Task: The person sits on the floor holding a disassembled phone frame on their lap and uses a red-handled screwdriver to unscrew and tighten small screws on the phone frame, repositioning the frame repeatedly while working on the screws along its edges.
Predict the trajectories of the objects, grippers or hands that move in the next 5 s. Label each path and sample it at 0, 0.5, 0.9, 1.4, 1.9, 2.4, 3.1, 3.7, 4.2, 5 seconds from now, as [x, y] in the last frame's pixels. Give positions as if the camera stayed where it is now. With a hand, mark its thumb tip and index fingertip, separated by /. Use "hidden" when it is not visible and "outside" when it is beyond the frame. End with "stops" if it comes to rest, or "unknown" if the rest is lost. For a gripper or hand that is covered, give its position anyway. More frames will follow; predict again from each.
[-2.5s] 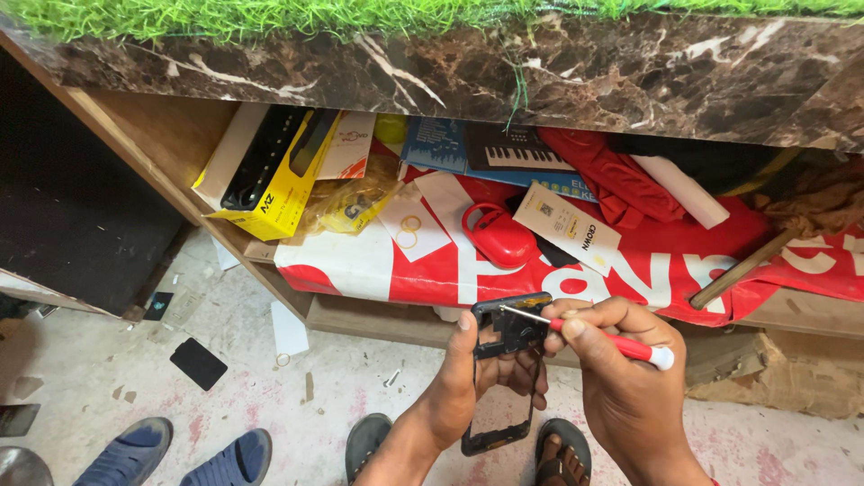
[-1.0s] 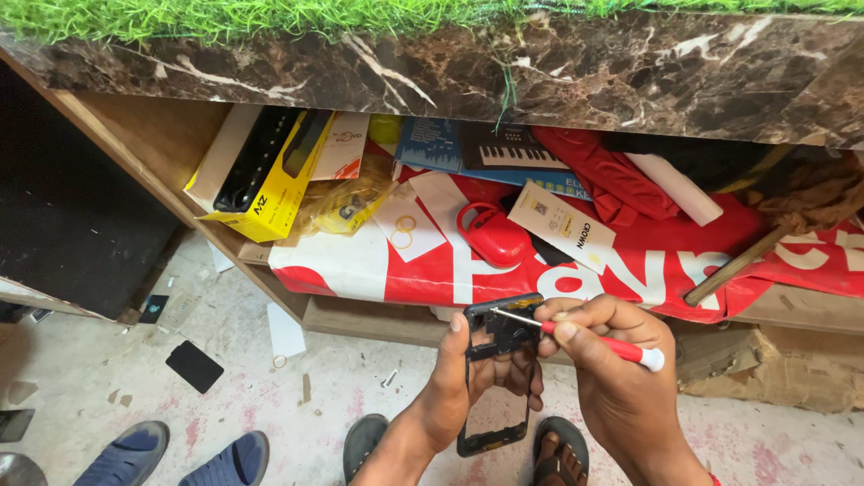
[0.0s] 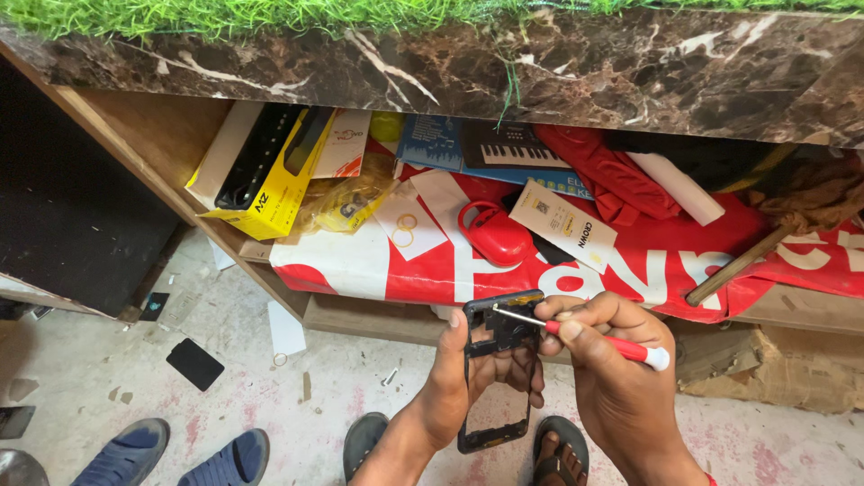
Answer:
black phone frame: [498, 370] [500, 371] [502, 371] [501, 371] [501, 370] [500, 368] [451, 333] [460, 336] [492, 361] [501, 369]
red-handled screwdriver: [582, 336] [582, 333] [578, 337] [578, 340] [576, 342] [572, 348] [595, 320] [596, 320] [585, 329] [578, 337]
left hand: [445, 308]/[540, 351] [449, 310]/[540, 350] [451, 312]/[542, 352] [448, 311]/[540, 351] [448, 311]/[543, 344] [444, 304]/[544, 340] [366, 288]/[491, 289] [380, 286]/[499, 299] [429, 295]/[540, 334] [442, 303]/[544, 346]
right hand: [573, 329]/[574, 328] [571, 329]/[571, 326] [570, 333]/[570, 327] [570, 337]/[571, 331] [570, 339]/[569, 334] [562, 347]/[561, 339] [593, 305]/[564, 306] [585, 309]/[579, 303] [589, 336]/[580, 319] [569, 334]/[564, 322]

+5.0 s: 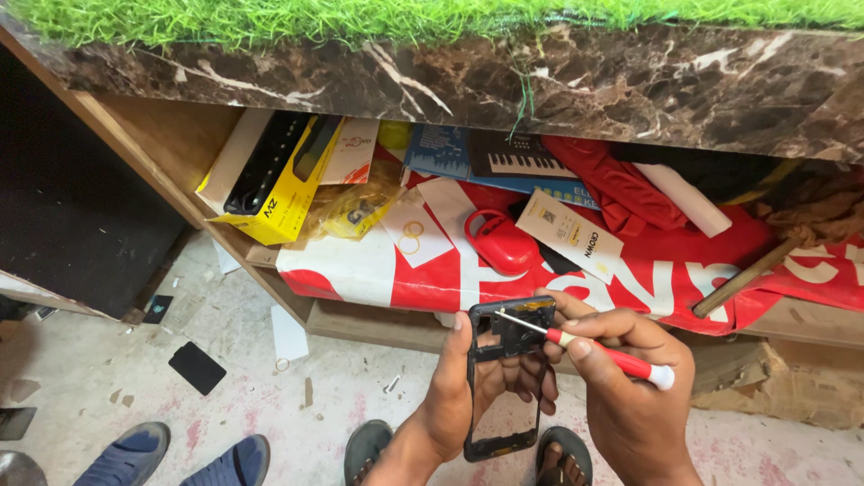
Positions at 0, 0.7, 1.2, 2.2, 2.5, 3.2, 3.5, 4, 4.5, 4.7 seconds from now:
right hand: [576, 344]/[571, 332] [583, 343]/[578, 336] [581, 343]/[579, 343] [583, 342]/[584, 350] [578, 345]/[574, 347] [591, 341]/[591, 339] stops

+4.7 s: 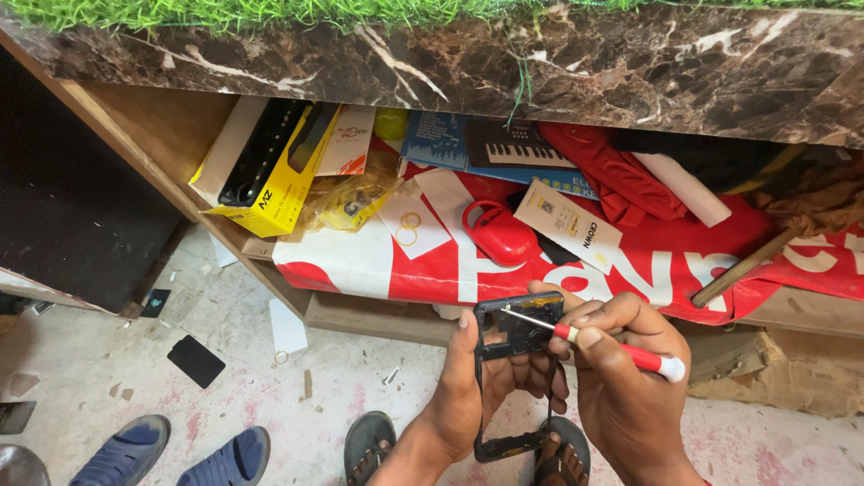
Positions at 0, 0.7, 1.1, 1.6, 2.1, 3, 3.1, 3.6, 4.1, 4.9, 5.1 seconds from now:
left hand: [454, 308]/[560, 335] [456, 309]/[558, 353] [453, 309]/[557, 339] [455, 310]/[558, 347] stops

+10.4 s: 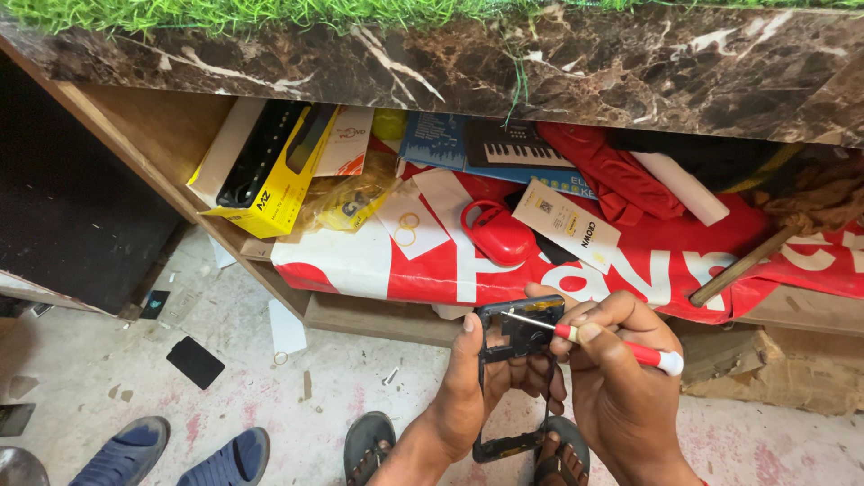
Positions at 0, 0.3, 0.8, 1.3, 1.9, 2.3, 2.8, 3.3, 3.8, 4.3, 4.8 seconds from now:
black phone frame: [516, 377] [515, 378] [516, 378] [516, 379] [515, 379] [515, 379] [515, 379] [517, 378] [510, 370] [506, 364] [515, 344]
red-handled screwdriver: [593, 340] [591, 340] [592, 340] [592, 341] [588, 339] [591, 340] [587, 341] [590, 342] [586, 345] [625, 308] [592, 340]
left hand: [460, 311]/[557, 349] [462, 312]/[553, 351] [462, 312]/[554, 350] [465, 314]/[555, 353] [463, 313]/[552, 354] [464, 313]/[553, 352] [463, 315]/[554, 352] [466, 319]/[555, 349] [466, 317]/[545, 344] [471, 315]/[540, 335] [510, 336]/[528, 345]
right hand: [588, 329]/[589, 331] [585, 328]/[583, 334] [590, 329]/[587, 333] [589, 327]/[587, 333] [582, 330]/[583, 331] [590, 325]/[586, 335] [582, 329]/[583, 334] [586, 331]/[585, 335] [581, 332]/[583, 346] [654, 307]/[606, 289] [533, 335]/[558, 315]

